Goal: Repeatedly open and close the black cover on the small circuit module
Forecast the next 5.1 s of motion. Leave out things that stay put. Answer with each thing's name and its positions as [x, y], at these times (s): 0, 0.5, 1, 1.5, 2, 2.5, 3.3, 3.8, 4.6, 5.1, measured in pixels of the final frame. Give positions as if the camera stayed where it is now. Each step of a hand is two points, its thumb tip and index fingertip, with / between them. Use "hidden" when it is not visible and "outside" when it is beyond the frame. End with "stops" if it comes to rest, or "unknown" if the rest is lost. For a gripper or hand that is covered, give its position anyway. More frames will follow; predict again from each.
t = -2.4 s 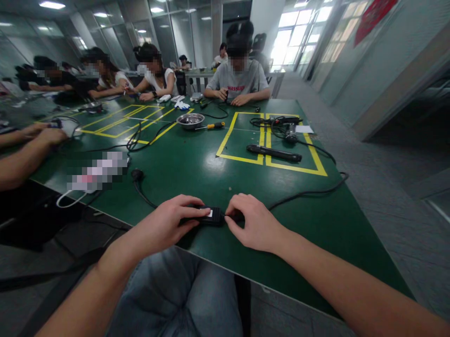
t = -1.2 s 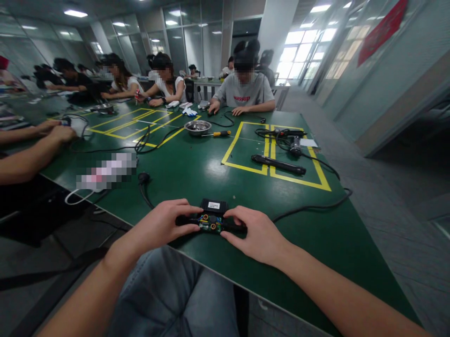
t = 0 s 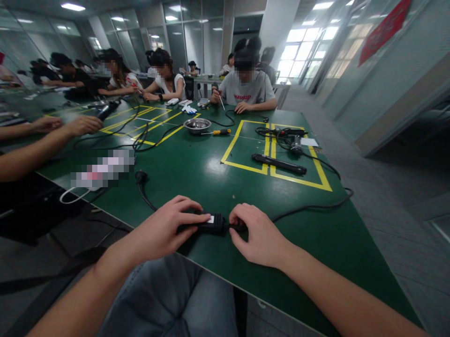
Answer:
black cover with white label: [210, 221] [212, 222] [210, 200] [211, 207] [211, 207] [212, 209] [211, 220] [208, 207] [208, 207] [210, 215]
left hand: [196, 225]/[215, 222] [200, 225]/[217, 222] [202, 209]/[209, 203] [198, 223]/[199, 216] [191, 219]/[194, 224] [201, 209]/[214, 207] [201, 220]/[216, 214] [197, 223]/[202, 212] [197, 215]/[199, 219] [203, 220]/[215, 213]
right hand: [233, 231]/[232, 229] [232, 230]/[234, 230] [231, 230]/[233, 229] [222, 231]/[225, 227] [231, 229]/[232, 229] [233, 228]/[234, 231] [232, 229]/[233, 230] [222, 231]/[220, 221] [231, 225]/[232, 231] [232, 230]/[232, 231]

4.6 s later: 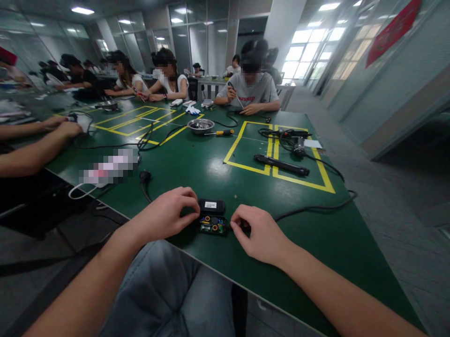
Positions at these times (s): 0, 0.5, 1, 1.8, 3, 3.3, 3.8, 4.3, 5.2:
black cover with white label: [211, 205] [213, 213] [213, 211] [206, 206] [216, 221] [215, 220] [211, 207] [211, 207] [213, 214]
left hand: [200, 213]/[202, 217] [205, 218]/[217, 212] [208, 215]/[216, 211] [198, 227]/[202, 217] [204, 223]/[218, 219] [205, 222]/[217, 217] [201, 215]/[208, 209] [199, 223]/[204, 220] [200, 219]/[214, 211]
right hand: [233, 224]/[234, 229] [233, 228]/[234, 229] [234, 228]/[234, 228] [224, 233]/[222, 220] [235, 229]/[233, 218] [234, 230]/[233, 219] [227, 231]/[226, 220] [229, 228]/[229, 225] [236, 231]/[237, 229]

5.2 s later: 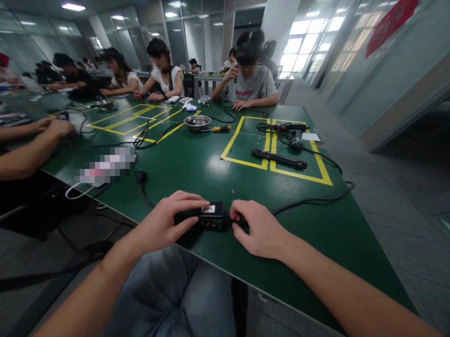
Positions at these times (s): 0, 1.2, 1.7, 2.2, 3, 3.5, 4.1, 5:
black cover with white label: [210, 210] [209, 201] [209, 201] [209, 201] [210, 206] [216, 221] [219, 217] [219, 218]
left hand: [198, 215]/[212, 207] [200, 224]/[203, 211] [193, 218]/[192, 224] [194, 218]/[191, 226] [204, 213]/[214, 203] [208, 225]/[222, 220] [214, 224]/[225, 218] [214, 225]/[225, 218]
right hand: [235, 226]/[235, 224] [226, 228]/[227, 219] [233, 221]/[237, 226] [232, 221]/[236, 227] [231, 220]/[235, 226] [232, 218]/[236, 225] [223, 226]/[225, 217] [224, 227]/[226, 216]

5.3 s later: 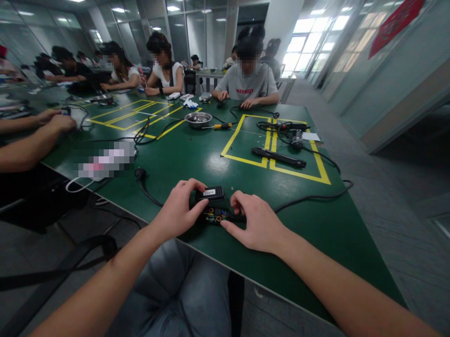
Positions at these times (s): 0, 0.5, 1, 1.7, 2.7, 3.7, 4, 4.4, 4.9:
black cover with white label: [210, 193] [213, 196] [213, 196] [213, 196] [214, 196] [215, 213] [210, 189] [212, 194] [212, 194]
left hand: [205, 200]/[206, 194] [204, 217]/[206, 207] [201, 219]/[207, 208] [190, 213]/[193, 216] [201, 203]/[209, 205] [207, 217]/[221, 213] [206, 199]/[213, 192] [200, 212]/[206, 202] [195, 213]/[201, 210]
right hand: [224, 222]/[233, 212] [224, 224]/[222, 212] [223, 224]/[220, 214] [233, 220]/[231, 222] [233, 219]/[233, 220] [232, 217]/[234, 219] [231, 217]/[233, 219] [224, 223]/[223, 212] [230, 220]/[228, 217]

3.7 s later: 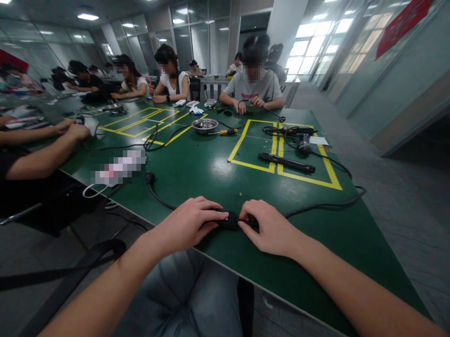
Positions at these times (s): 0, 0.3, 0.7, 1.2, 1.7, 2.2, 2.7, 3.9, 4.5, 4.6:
black cover with white label: [224, 218] [219, 194] [220, 199] [220, 199] [221, 199] [224, 220] [219, 201] [219, 206] [224, 220] [224, 220]
left hand: [216, 223]/[230, 218] [214, 204]/[221, 198] [210, 217]/[214, 208] [205, 218]/[210, 216] [217, 203]/[226, 199] [218, 227]/[231, 221] [217, 206]/[224, 202] [212, 207]/[223, 204] [217, 226]/[228, 222] [216, 225]/[227, 222]
right hand: [241, 223]/[243, 225] [240, 223]/[242, 224] [233, 228]/[231, 218] [239, 225]/[237, 223] [242, 223]/[244, 228] [242, 222]/[244, 227] [240, 224]/[236, 222] [240, 224]/[243, 228] stops

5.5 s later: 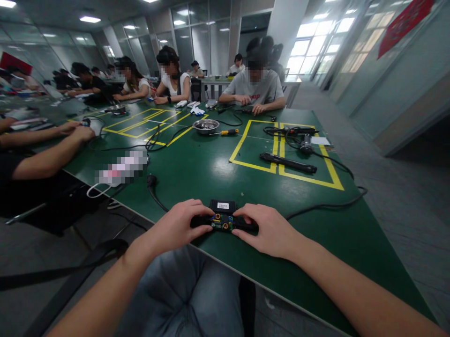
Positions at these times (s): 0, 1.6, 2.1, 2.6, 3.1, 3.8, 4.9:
black cover with white label: [223, 206] [227, 222] [224, 219] [222, 216] [222, 218] [220, 205] [220, 206]
small circuit module with black power cord: [222, 222] [230, 230] [223, 226] [222, 223] stops
left hand: [211, 228]/[215, 219] [221, 229]/[231, 220] [217, 225]/[228, 216] [216, 221]/[225, 214] [216, 223]/[225, 218] [214, 210]/[219, 210] [200, 220]/[204, 220]
right hand: [235, 231]/[233, 220] [247, 226]/[247, 230] [253, 227]/[259, 222] unknown

